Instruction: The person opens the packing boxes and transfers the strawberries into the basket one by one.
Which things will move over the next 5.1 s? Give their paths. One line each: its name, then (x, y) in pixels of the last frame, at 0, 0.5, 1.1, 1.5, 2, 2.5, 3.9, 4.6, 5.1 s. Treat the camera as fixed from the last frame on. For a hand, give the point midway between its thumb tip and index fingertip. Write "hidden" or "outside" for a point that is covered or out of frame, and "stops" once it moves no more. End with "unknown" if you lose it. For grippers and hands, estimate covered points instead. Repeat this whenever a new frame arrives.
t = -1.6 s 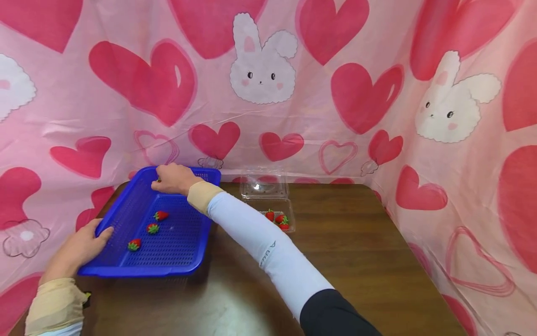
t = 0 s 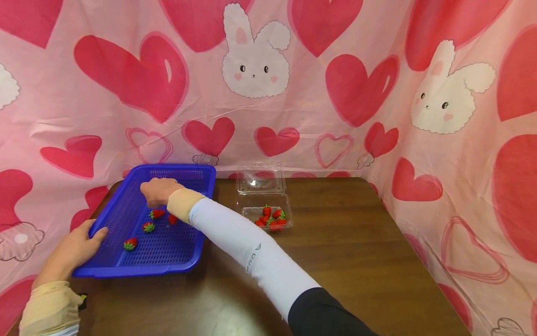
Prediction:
red strawberry: (267, 212) (267, 212) (267, 212) (267, 212) (267, 212) (263, 212) (243, 184) (185, 176) (142, 187)
right hand: (146, 203) (166, 171) (215, 177) (249, 195) (260, 209) (262, 213) (236, 187) (180, 182) (138, 197)

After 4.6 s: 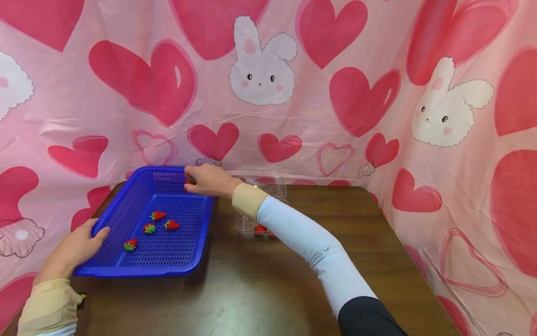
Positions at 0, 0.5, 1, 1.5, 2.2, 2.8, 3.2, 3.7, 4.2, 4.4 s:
red strawberry: (190, 179) (148, 189) hidden hidden (144, 238) stops
right hand: (185, 185) (143, 198) (128, 222) unknown

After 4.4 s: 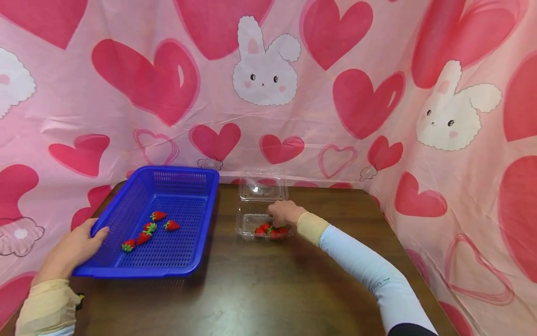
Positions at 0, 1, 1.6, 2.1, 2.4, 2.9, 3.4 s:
red strawberry: (279, 222) (272, 197) (249, 186) (212, 180) (191, 182) (151, 203) hidden
right hand: (275, 224) (269, 212) (246, 190) (206, 184) (187, 188) (150, 210) unknown

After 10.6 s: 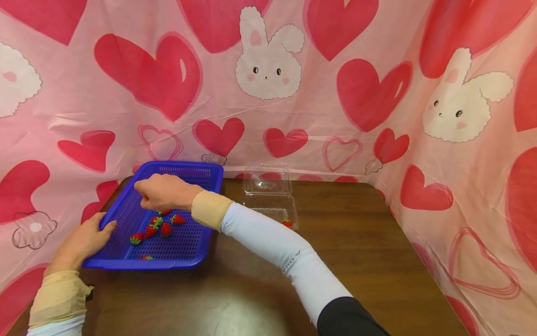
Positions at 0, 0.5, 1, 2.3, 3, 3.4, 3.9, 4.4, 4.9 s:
red strawberry: (264, 226) (264, 226) (264, 226) (262, 216) (242, 187) (220, 185) (190, 202) (175, 222) (177, 227)
right hand: (144, 201) (208, 179) (253, 203) (259, 216) (239, 189) (217, 189) (185, 206) (172, 228) (175, 232)

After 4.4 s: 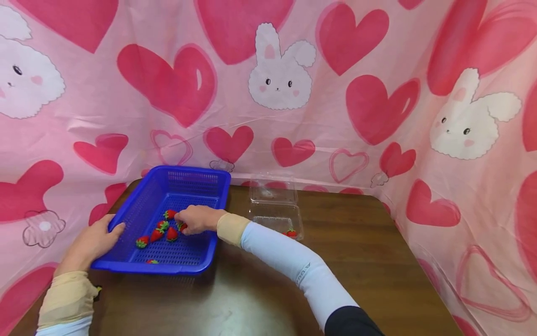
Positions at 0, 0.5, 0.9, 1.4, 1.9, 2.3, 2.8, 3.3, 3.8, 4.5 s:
red strawberry: (182, 226) (184, 231) (189, 235) stops
red strawberry: (285, 236) (285, 236) (285, 236) (285, 236) (285, 236) (285, 236) (285, 236) (282, 230) (270, 205) (233, 194)
right hand: (180, 231) (182, 236) (181, 231) (195, 207) (252, 206) (279, 227) (280, 237) (278, 236) (265, 212) (228, 201)

